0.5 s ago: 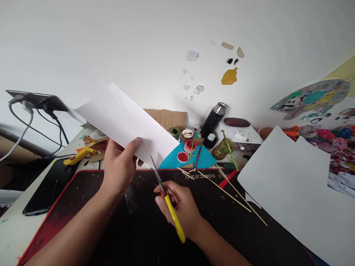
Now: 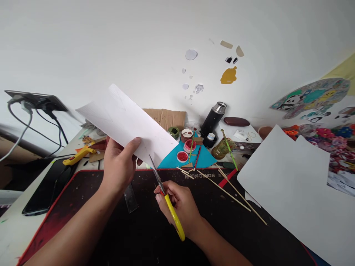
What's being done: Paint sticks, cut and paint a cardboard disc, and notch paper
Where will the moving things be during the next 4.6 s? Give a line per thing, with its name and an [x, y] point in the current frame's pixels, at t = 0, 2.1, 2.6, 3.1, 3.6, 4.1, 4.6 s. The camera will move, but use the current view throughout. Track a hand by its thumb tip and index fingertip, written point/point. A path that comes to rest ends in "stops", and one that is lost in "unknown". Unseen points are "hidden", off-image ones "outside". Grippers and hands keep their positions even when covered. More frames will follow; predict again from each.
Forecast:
narrow white paper sheet: [128, 125] [132, 126] [139, 132] stops
left hand: [144, 137]/[130, 137] [145, 137]/[135, 140] [151, 141]/[142, 135] [150, 142]/[143, 136] stops
right hand: [151, 199]/[154, 196] [149, 211]/[152, 195] [152, 201]/[155, 195] [152, 198]/[157, 197] [151, 198]/[158, 198] [151, 197]/[160, 199] [152, 195]/[160, 198]

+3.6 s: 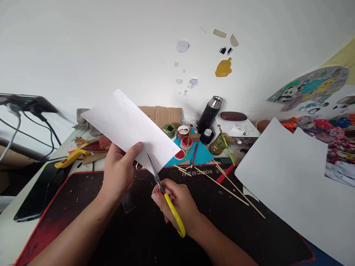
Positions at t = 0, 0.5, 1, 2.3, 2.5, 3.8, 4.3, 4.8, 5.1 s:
narrow white paper sheet: [131, 131] [130, 131] [130, 131] [131, 131] [131, 131] [135, 133] [134, 133] [135, 133] [112, 124]
yellow and red handled scissors: [164, 193] [164, 192] [164, 193] [165, 192] [164, 192] [166, 192] [165, 192] [164, 194] [160, 200]
left hand: [143, 141]/[135, 136] [143, 141]/[135, 135] [143, 141]/[136, 136] [145, 141]/[136, 138] [145, 142]/[136, 136] [146, 142]/[139, 141] [147, 142]/[139, 139] [145, 142]/[138, 139] [131, 134]/[120, 137]
right hand: [146, 198]/[154, 198] [146, 197]/[156, 198] [146, 195]/[155, 198] [153, 194]/[160, 199] [149, 196]/[156, 199] [148, 196]/[157, 199] [152, 192]/[161, 199] [147, 197]/[154, 199] [140, 208]/[149, 208]

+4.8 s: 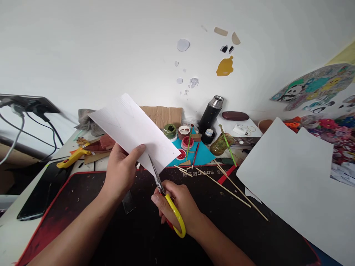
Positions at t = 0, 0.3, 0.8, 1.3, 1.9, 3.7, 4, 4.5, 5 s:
narrow white paper sheet: [135, 133] [112, 125] [121, 128] [133, 135] [164, 154] [133, 135] [142, 142] [144, 142] [145, 142]
yellow and red handled scissors: [164, 194] [160, 201] [173, 187] [175, 183] [182, 182] [158, 203] [160, 202] stops
left hand: [146, 142]/[139, 139] [131, 135]/[120, 137] [130, 136]/[121, 135] [133, 140]/[131, 133] [157, 155]/[158, 151] [126, 134]/[128, 129] [139, 141]/[140, 133] stops
right hand: [147, 197]/[155, 200] [140, 209]/[149, 209] [158, 181]/[160, 187] [172, 173]/[162, 181] [172, 170]/[173, 180] [141, 211]/[145, 204] [143, 209]/[147, 203] stops

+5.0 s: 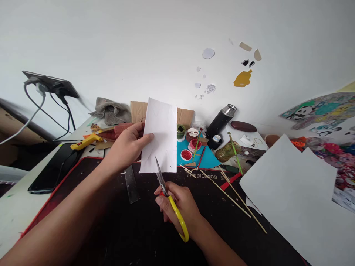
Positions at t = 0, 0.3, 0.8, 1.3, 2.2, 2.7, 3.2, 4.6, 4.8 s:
narrow white paper sheet: [160, 137] [160, 137] [160, 137] [160, 137] [161, 137] [160, 137] [160, 136] [157, 132] [156, 131]

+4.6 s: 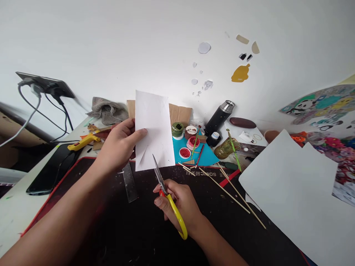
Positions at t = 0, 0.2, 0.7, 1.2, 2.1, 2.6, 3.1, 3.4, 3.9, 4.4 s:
right hand: [148, 201]/[153, 194] [148, 201]/[154, 194] [148, 202]/[153, 194] [147, 202]/[153, 195] [149, 197]/[156, 198] [149, 197]/[157, 199] [149, 196]/[158, 199] [150, 196]/[154, 195] [146, 210]/[153, 194] [149, 199]/[155, 196]

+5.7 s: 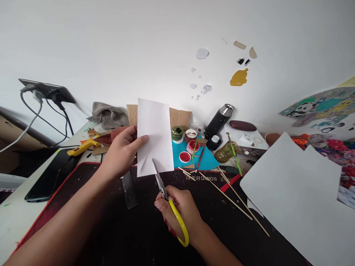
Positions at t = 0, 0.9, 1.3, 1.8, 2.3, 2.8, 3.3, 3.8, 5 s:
narrow white paper sheet: [155, 137] [157, 140] [160, 144] [163, 146] stops
left hand: [151, 136]/[151, 128] [152, 138]/[153, 129] [158, 143]/[158, 135] [163, 145]/[159, 141] stops
right hand: [150, 202]/[157, 206] [149, 208]/[152, 201] [152, 201]/[154, 201] [154, 197]/[155, 202] [154, 196]/[156, 202] [155, 194]/[158, 203] [156, 193]/[161, 204] [156, 193]/[165, 208] [157, 190]/[168, 206]

